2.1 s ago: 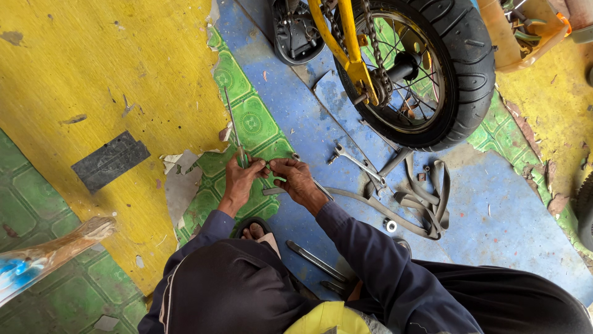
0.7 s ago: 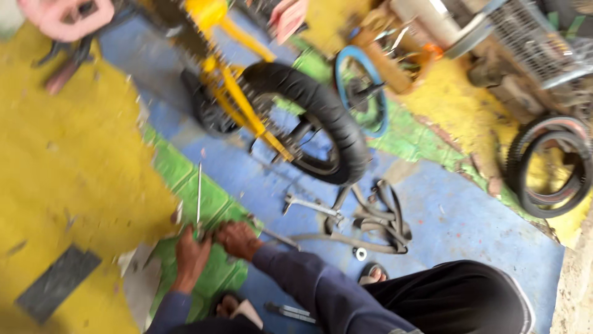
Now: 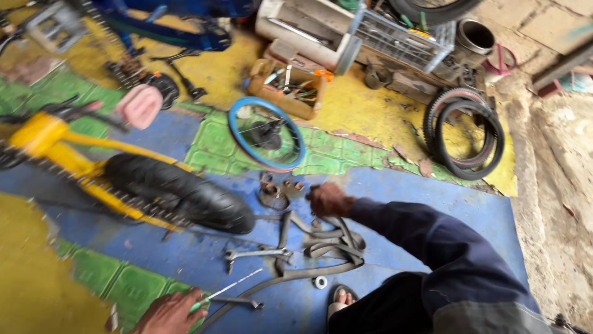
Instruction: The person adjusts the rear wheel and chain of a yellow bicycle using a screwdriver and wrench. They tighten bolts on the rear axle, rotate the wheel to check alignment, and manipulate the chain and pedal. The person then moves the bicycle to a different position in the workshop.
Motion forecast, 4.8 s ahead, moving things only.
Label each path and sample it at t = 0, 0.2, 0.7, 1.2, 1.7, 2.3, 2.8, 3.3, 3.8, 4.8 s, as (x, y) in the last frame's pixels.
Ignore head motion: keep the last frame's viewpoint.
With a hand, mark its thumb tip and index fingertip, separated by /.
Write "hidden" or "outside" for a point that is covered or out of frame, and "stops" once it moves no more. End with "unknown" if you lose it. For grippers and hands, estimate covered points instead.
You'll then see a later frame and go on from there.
green-handled screwdriver: (222, 290) (271, 256) (340, 168) (354, 122) (347, 117) (344, 118) (341, 120) (342, 121) (347, 111) (238, 264)
small metal part: (309, 196) (351, 172) (389, 169) hidden hidden hidden hidden hidden hidden hidden
left hand: (203, 311)/(198, 295) (253, 277)/(246, 265) (338, 187)/(327, 179) (351, 137)/(341, 122) (351, 152)/(342, 121) (347, 152)/(340, 123) (346, 152)/(337, 125) (347, 152)/(338, 126) (352, 134)/(345, 114) (209, 226)/(206, 222)
right hand: (316, 205)/(314, 203) (351, 175)/(348, 173) (383, 159)/(383, 156) (387, 149)/(388, 147) (381, 151)/(382, 148) (377, 152)/(378, 149) (412, 119)/(409, 122) (452, 32)/(450, 35) (369, 147)/(369, 142) (287, 167)/(274, 143)

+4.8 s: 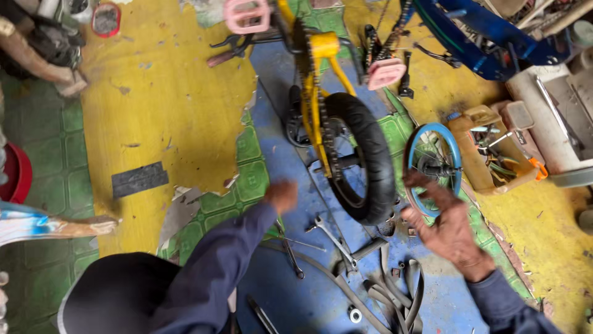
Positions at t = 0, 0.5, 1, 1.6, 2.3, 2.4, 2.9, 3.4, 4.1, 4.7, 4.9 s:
small yellow bicycle: (322, 93) (324, 97) (324, 97) (325, 98) (337, 129) (338, 130) (314, 101) (315, 98) (312, 87) stops
left hand: (295, 188)/(297, 183) (308, 86)/(304, 105) (317, 94)/(300, 107) (299, 87)/(301, 93) (313, 91)/(316, 85) (311, 92)/(312, 82) (312, 83)/(311, 87) (313, 83)/(311, 84) (233, 17)/(194, 8) (231, 18)/(234, 20) (251, 84)/(248, 89)
right hand: (403, 211)/(413, 180) (375, 183)/(390, 158) (361, 184)/(378, 157) (366, 187)/(380, 168) (402, 204)/(404, 197) (397, 225)/(398, 218) (335, 231)/(345, 212) (337, 224)/(346, 208) (351, 245)/(362, 230) (282, 263)/(285, 253) (275, 258)/(281, 252)

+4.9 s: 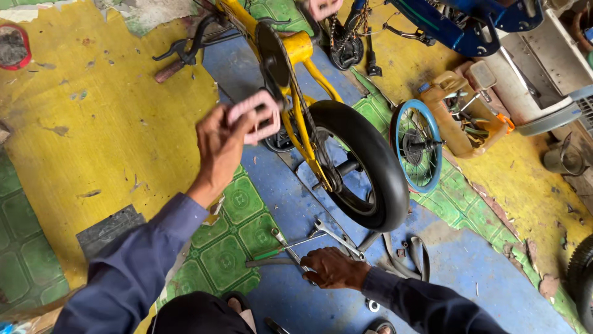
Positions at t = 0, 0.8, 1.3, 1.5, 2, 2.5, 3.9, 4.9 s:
small yellow bicycle: (301, 93) (301, 92) (309, 95) stops
left hand: (249, 113)/(245, 118) (230, 92)/(222, 95) (236, 104)/(226, 106) (215, 35)/(203, 41) (215, 42)/(200, 48) (204, 40)/(193, 44) (221, 40)/(213, 49) (238, 82)/(229, 78)
right hand: (305, 279)/(308, 270) (309, 273)/(309, 264) (311, 274)/(311, 267) (313, 272)/(314, 264) (316, 267)/(317, 258) (317, 262)/(316, 253) (325, 260)/(324, 252) (325, 262)/(324, 254)

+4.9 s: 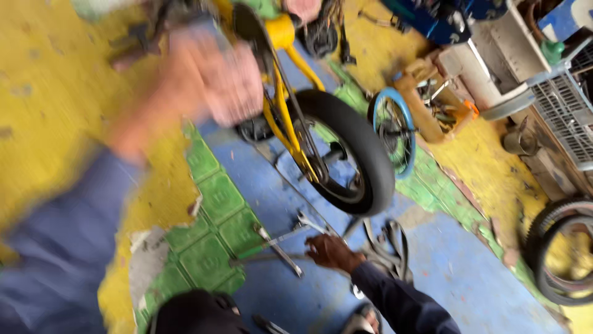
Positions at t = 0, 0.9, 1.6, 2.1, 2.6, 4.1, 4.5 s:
left hand: (209, 71)/(198, 67) (217, 100)/(208, 99) (219, 104)/(211, 103) (222, 105)/(209, 107) (221, 106)/(207, 109) (218, 103)/(206, 106) (218, 108)/(201, 107)
right hand: (308, 254)/(307, 246) (305, 256)/(304, 248) (303, 260)/(303, 251) (292, 258)/(287, 249) (368, 183)/(401, 150) (370, 185)/(384, 161) (376, 188)/(388, 169)

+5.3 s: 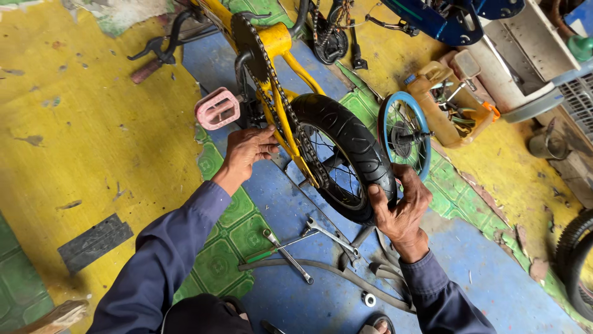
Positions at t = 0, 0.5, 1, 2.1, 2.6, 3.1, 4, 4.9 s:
small yellow bicycle: (283, 88) (280, 79) (278, 72) (281, 78) stops
left hand: (272, 128)/(274, 132) (276, 149)/(270, 154) (242, 134)/(238, 133) unknown
right hand: (372, 184)/(387, 170) (373, 185)/(386, 170) (364, 174)/(380, 149) (524, 314)/(533, 294) outside outside/(490, 321) unknown

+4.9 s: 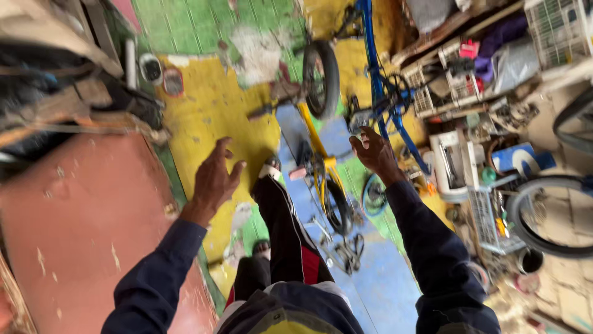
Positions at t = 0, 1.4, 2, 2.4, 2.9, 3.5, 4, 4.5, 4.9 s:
small yellow bicycle: (320, 153) (314, 157) (300, 140) (287, 123) (255, 64) (246, 60) (244, 64) (229, 34) (232, 24)
left hand: (242, 163)/(229, 140) (247, 39)/(244, 29) outside outside outside outside outside outside outside
right hand: (349, 138)/(358, 127) (319, 111)/(334, 112) (348, 102)/(359, 88) (340, 79)/(350, 59) (287, 48)/(305, 39) (270, 28)/(275, 40) (280, 37)/(287, 49) (315, 95)/(329, 98) (312, 144)/(314, 152)

